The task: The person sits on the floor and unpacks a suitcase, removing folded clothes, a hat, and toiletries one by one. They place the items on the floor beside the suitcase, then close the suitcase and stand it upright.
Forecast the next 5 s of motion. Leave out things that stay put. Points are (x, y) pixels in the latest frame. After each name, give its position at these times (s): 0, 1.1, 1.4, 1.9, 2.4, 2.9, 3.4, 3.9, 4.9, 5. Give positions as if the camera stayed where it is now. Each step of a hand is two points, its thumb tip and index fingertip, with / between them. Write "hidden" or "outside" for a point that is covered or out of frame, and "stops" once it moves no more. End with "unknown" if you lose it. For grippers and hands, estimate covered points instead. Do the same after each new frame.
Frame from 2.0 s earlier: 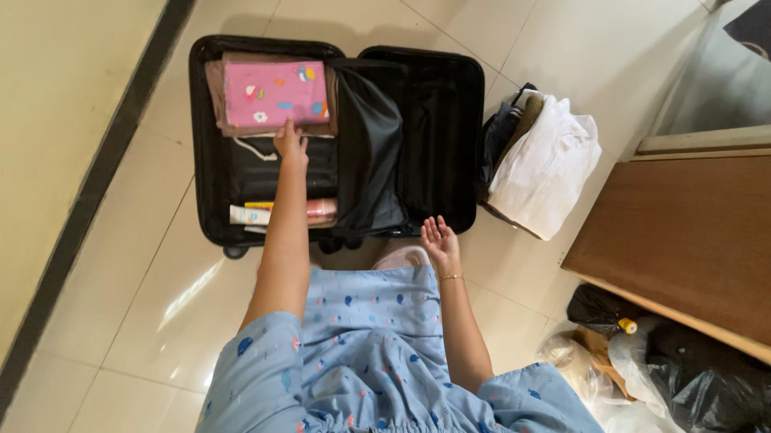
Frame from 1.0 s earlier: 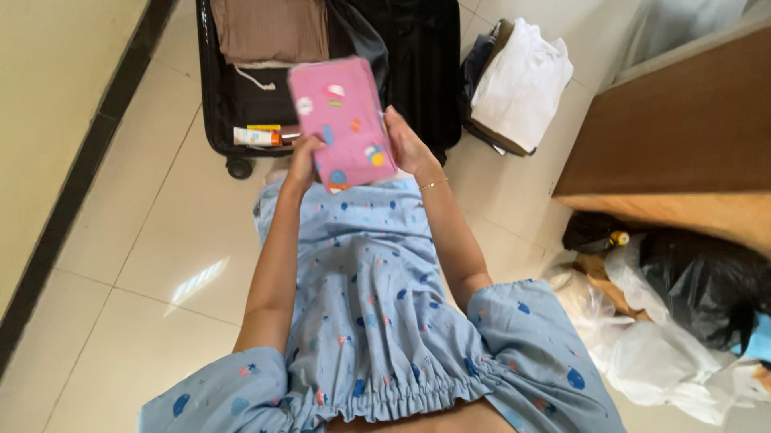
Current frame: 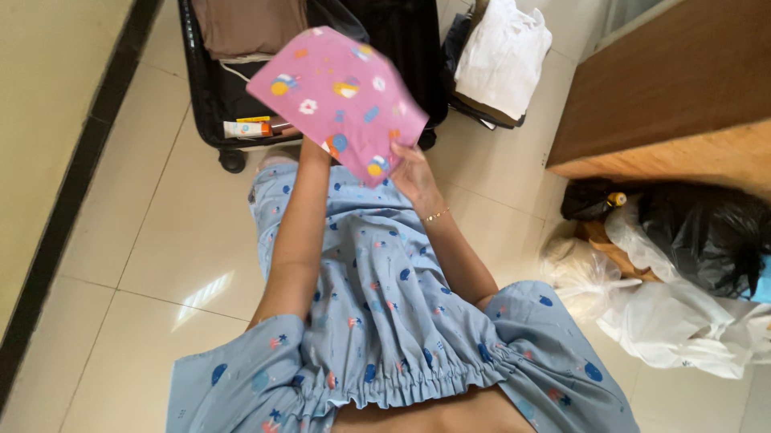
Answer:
pink patterned folded cloth: (340, 103) (499, 94) (525, 92) (522, 91) (510, 74) stops
taupe folded garment: (251, 22) (251, 22) (251, 22) (251, 22) (251, 22) (210, 24) (213, 17) (203, 18) (457, 121) (497, 125)
left hand: (306, 80)/(331, 65) (359, 155)/(372, 152) (359, 164)/(372, 162) (350, 155)/(361, 150) (243, 86)/(246, 83) (203, 33)/(204, 43) outside/(200, 12) (160, 12)/(173, 0) (461, 132)/(446, 123) (474, 146)/(462, 138)

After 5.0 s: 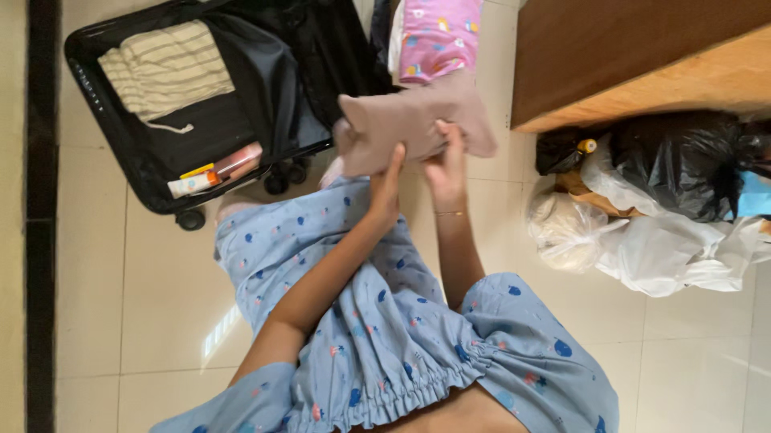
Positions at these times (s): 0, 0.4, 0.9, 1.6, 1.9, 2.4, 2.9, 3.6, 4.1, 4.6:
taupe folded garment: (414, 123) (472, 37) (423, 56) (386, 59) stops
cream striped drawstring shorts: (166, 70) (166, 70) (166, 70) (166, 70) (166, 70) (114, 81) (105, 87) (336, 148) (398, 98) (447, 59)
left hand: (394, 152)/(384, 145) (327, 158)/(333, 150) (281, 182)/(286, 173) (197, 161)/(203, 151) (151, 134)/(156, 131) (140, 96)/(153, 105) (103, 91)/(117, 88) (316, 158)/(323, 153) (322, 190)/(335, 191) (302, 214)/(312, 212)
right hand: (441, 121)/(438, 116) (506, 31)/(501, 29) (445, 71)/(439, 74) (399, 99)/(395, 99) (333, 128)/(324, 123) (301, 172)/(283, 177) (300, 170)/(284, 173) (380, 163)/(377, 159) (484, 55)/(481, 45) (445, 76)/(444, 75)

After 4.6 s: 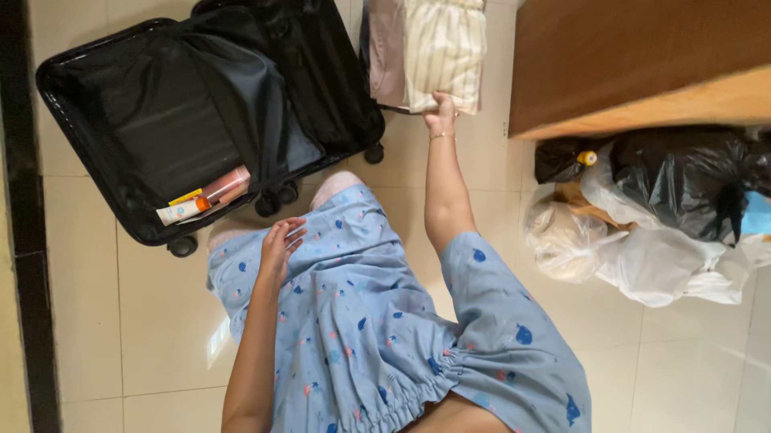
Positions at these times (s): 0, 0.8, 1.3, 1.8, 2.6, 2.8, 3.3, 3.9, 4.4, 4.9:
cream striped drawstring shorts: (443, 53) (428, 59) stops
bunch of toiletry tubes and packets: (205, 198) (205, 198) (205, 198) (193, 217) (206, 223) (186, 209) (167, 166) (238, 159) (279, 170) (308, 216)
left hand: (284, 223)/(294, 221) (199, 220)/(202, 219) (168, 225)/(152, 216) (168, 216)/(160, 206) (187, 237)/(171, 214) (162, 218)/(139, 206) (100, 180)/(117, 169) (216, 158)/(212, 152) (260, 153)/(256, 164) (290, 222)/(288, 209)
right hand: (441, 71)/(440, 68) (387, 101)/(383, 96) (228, 167)/(222, 159) (203, 221)/(183, 199) (214, 213)/(197, 204) (205, 213)/(188, 197) (176, 178)/(167, 163) (226, 161)/(228, 132) (263, 174)/(273, 153) (303, 215)/(309, 194)

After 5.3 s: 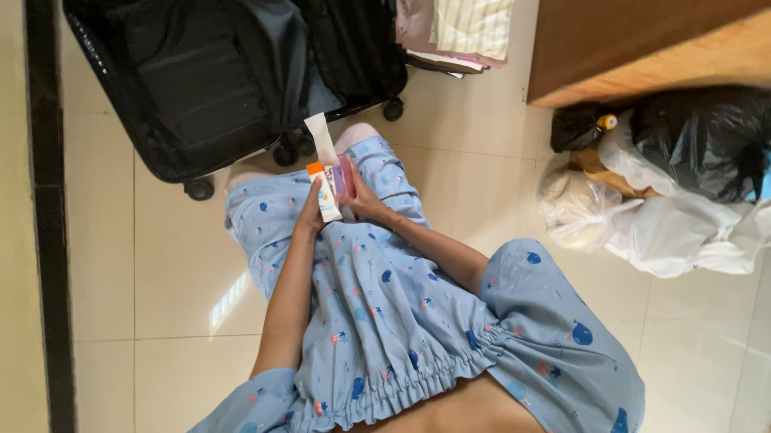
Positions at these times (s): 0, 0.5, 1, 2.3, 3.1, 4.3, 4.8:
bunch of toiletry tubes and packets: (330, 182) (331, 193) (373, 115) (445, 9) (465, 1) outside outside
left hand: (319, 173)/(335, 171) (309, 179)/(326, 173) (351, 96)/(377, 95) outside (462, 12)/outside (415, 12)/outside (223, 109)/(198, 101)
right hand: (335, 195)/(348, 155) (356, 204)/(357, 176) (433, 98)/(438, 84) (470, 10)/outside (474, 15)/outside (489, 24)/(496, 6) (450, 66)/(458, 43)

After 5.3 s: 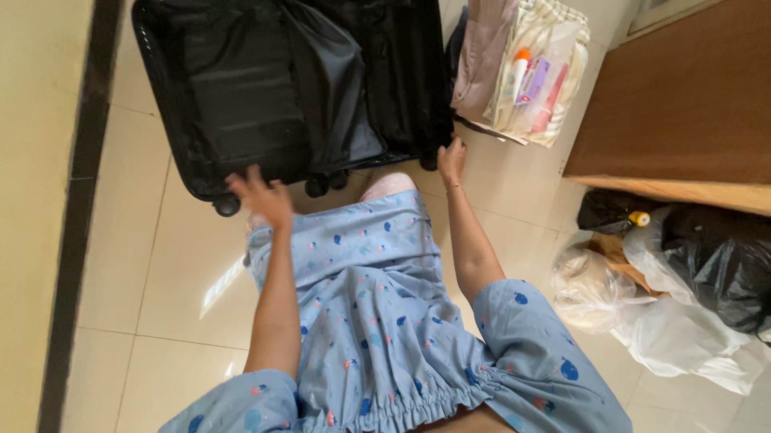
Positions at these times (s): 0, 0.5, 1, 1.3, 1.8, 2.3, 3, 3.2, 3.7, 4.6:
black-lined wheeled suitcase: (299, 87) (299, 87) (299, 87) (299, 87) (294, 72) (294, 65) (293, 71) (287, 72) (298, 75) (301, 77)
left hand: (275, 180)/(254, 164) (369, 159)/(363, 145) (255, 148)/(258, 154) (212, 184)/(213, 188) (266, 169)/(240, 152) (378, 161)/(363, 125) (420, 133)/(418, 124) (418, 136)/(418, 121) (302, 167)/(296, 156) (312, 159)/(302, 160)
right hand: (442, 139)/(453, 125) (435, 137)/(438, 126) (441, 136)/(452, 120) (438, 136)/(453, 126) (440, 130)/(447, 107) (448, 115)/(455, 88) (441, 103)/(448, 73) (448, 108)/(451, 80) (447, 126)/(451, 102) (445, 124)/(458, 108)

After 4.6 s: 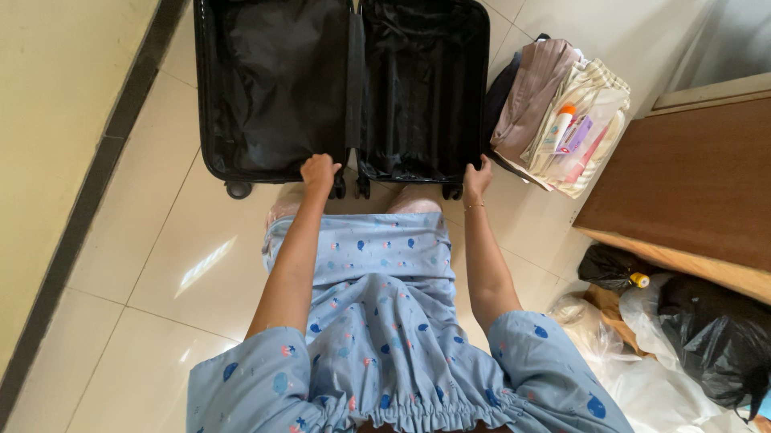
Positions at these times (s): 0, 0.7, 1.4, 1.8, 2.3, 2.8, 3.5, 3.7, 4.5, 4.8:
black-lined wheeled suitcase: (349, 89) (347, 93) (351, 74) (355, 80) (359, 75) (357, 86) (350, 75) (348, 75) (359, 101) (363, 127)
left hand: (338, 167)/(328, 166) (328, 170)/(316, 169) (264, 150)/(241, 141) (260, 91)/(256, 88) (244, 126)/(244, 118) (315, 134)/(308, 110) (248, 146)/(236, 125) (225, 144)/(195, 136) (258, 144)/(248, 135) (267, 136)/(261, 122)
right hand: (472, 159)/(486, 147) (423, 159)/(420, 140) (409, 155)/(405, 140) (406, 157)/(401, 144) (401, 161)/(395, 149) (397, 162)/(392, 149) (464, 155)/(473, 142) (471, 158)/(474, 152) (475, 158)/(471, 156) (473, 149)/(472, 140)

